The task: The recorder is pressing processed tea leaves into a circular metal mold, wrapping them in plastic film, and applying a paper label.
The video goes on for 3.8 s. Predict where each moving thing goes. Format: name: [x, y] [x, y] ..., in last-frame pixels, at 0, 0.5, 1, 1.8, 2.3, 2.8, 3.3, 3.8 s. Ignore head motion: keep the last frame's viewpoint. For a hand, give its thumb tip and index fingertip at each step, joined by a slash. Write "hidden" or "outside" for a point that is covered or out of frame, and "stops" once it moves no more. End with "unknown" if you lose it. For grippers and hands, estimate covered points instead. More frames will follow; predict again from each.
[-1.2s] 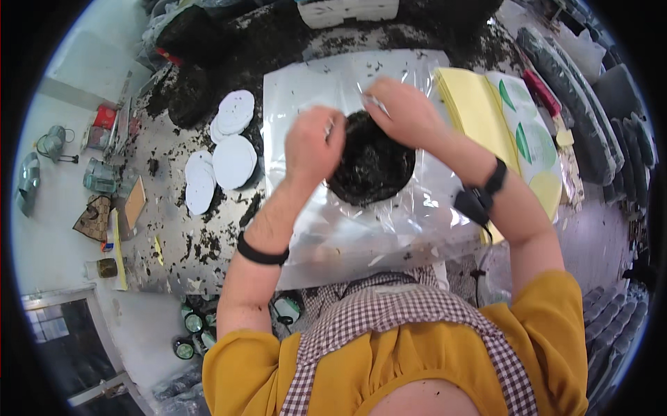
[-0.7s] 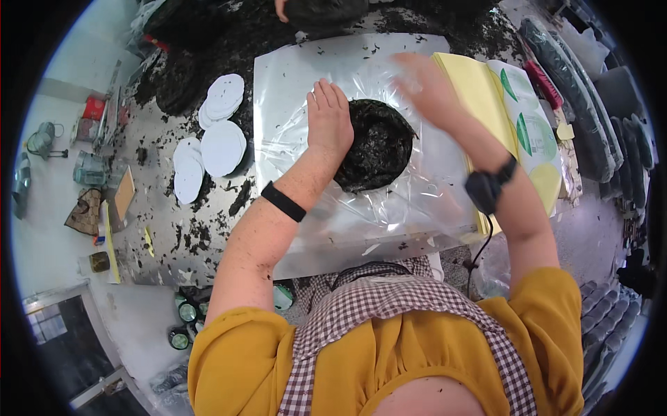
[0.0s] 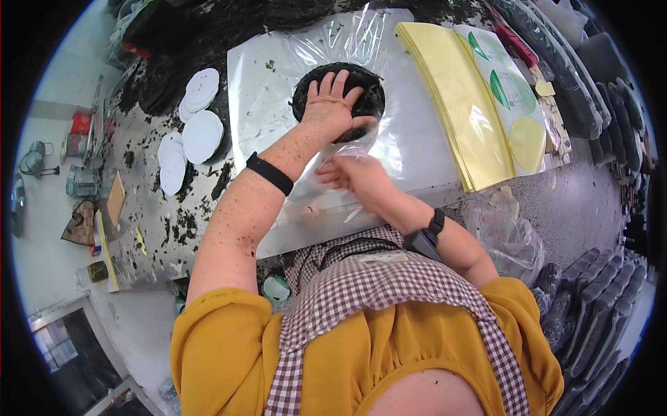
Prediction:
round dark pressed tea cake: [339, 102] [335, 101] [332, 109] [334, 109] [340, 107] [334, 111] [333, 115] [326, 107]
clear plastic wrapping film: [342, 112] [333, 88] [319, 81] [341, 97] [350, 105] [342, 108] [333, 114] [326, 107]
round green paper label: [513, 92] [513, 92] [513, 92] [513, 92] [512, 98] [605, 61] [324, 94] [318, 96]
left hand: [370, 123]/[356, 88] [372, 211]/[382, 194] [307, 108]/[283, 84] [352, 130]/[340, 74] [352, 126]/[353, 86] [347, 118]/[339, 80] [356, 123]/[353, 97] [269, 98]/[250, 69]
right hand: [336, 178]/[326, 179] [349, 133]/[377, 68] [361, 148]/[365, 128] [358, 128]/[350, 117] [489, 107]/[495, 108] [599, 75]/[586, 65] [338, 112]/[328, 69] [333, 115]/[311, 93]

